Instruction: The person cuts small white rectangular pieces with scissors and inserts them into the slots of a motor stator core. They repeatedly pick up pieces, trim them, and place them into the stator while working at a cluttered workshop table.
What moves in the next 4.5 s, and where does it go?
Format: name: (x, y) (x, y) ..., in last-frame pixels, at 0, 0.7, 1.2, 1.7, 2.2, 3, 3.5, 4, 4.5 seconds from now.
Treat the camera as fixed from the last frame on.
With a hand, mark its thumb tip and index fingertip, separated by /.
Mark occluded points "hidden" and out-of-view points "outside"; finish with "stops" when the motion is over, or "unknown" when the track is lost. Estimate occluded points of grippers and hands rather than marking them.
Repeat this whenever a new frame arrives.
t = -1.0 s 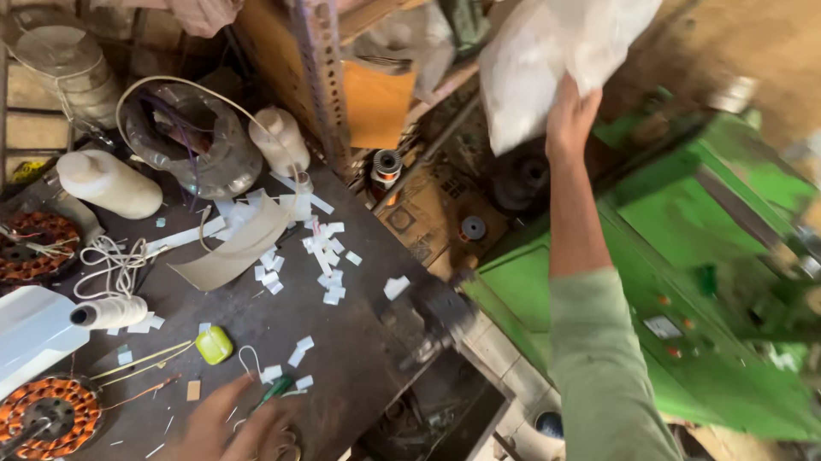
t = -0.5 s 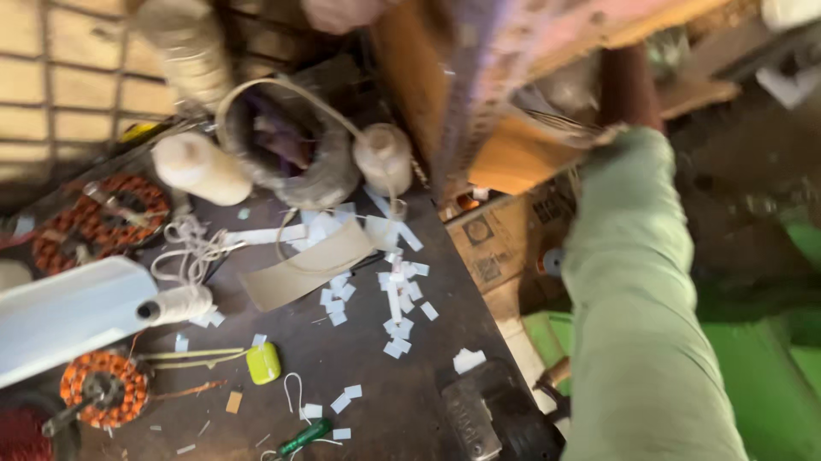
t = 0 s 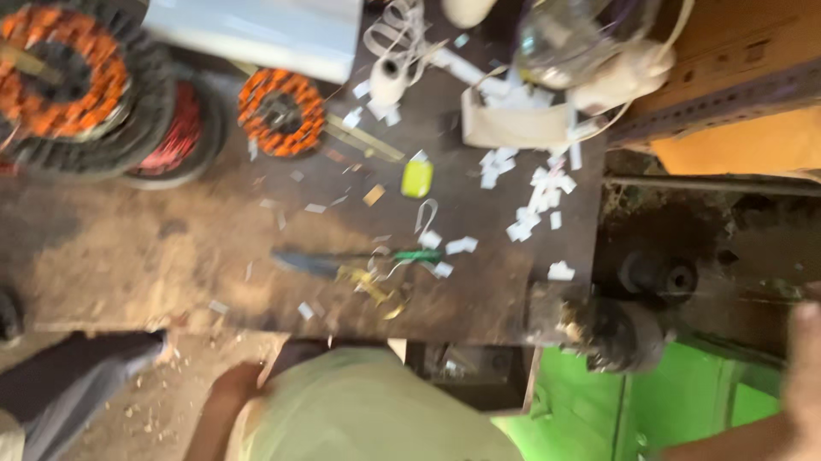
copper-wound motor stator with shaft: (281, 111) (281, 111) (281, 111) (281, 111) (281, 111) (256, 130) (278, 166) (268, 197) (205, 345)
red dotted and orange cloth bundle: hidden outside hidden hidden hidden hidden outside (12, 372) (90, 456)
left hand: (283, 384)/(277, 361) (280, 365)/(279, 360) (301, 371)/(299, 370) outside (279, 446)/(270, 450) (135, 303)/(127, 305) outside (114, 349)/(131, 313) (187, 355)/(166, 324)
right hand: (765, 315)/(794, 293) outside outside (297, 419)/(283, 437) (254, 446)/(230, 455) (263, 129)/(248, 120) (282, 151)/(279, 141) (265, 184)/(257, 178) (192, 323)/(190, 320)

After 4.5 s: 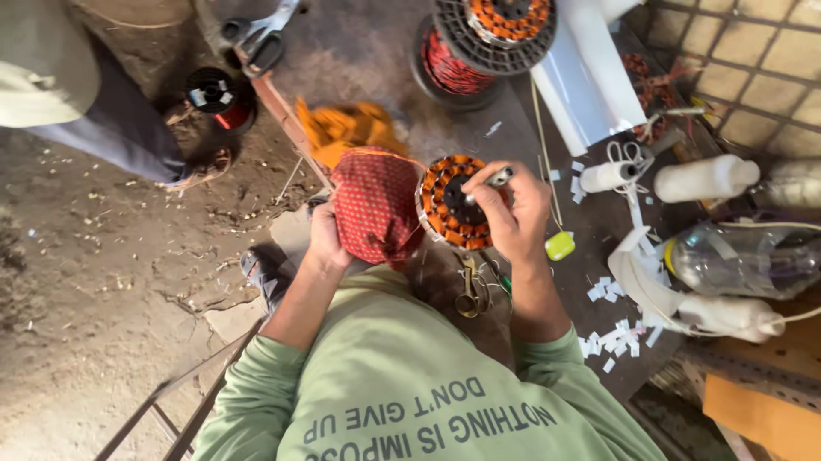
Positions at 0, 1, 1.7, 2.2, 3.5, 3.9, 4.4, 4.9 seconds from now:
copper-wound motor stator with shaft: (459, 201) (422, 238) (460, 224) (422, 225) (419, 227) (492, 207) (442, 211) (437, 214)
red dotted and orange cloth bundle: (368, 186) (370, 211) (256, 210) (363, 189) (358, 194) (240, 179) (371, 209) (383, 184)
left hand: (348, 199)/(355, 166) (393, 212)/(382, 192) (251, 196)/(262, 173) (395, 204)/(379, 169) (384, 203)/(371, 178) (214, 198)/(212, 176) (381, 236)/(354, 178) (401, 211)/(383, 192)
right hand: (479, 181)/(478, 178) (417, 234)/(425, 231) (467, 220)/(469, 218) (414, 230)/(423, 226) (417, 232)/(424, 227) (497, 200)/(501, 201) (442, 205)/(457, 204) (421, 214)/(436, 212)

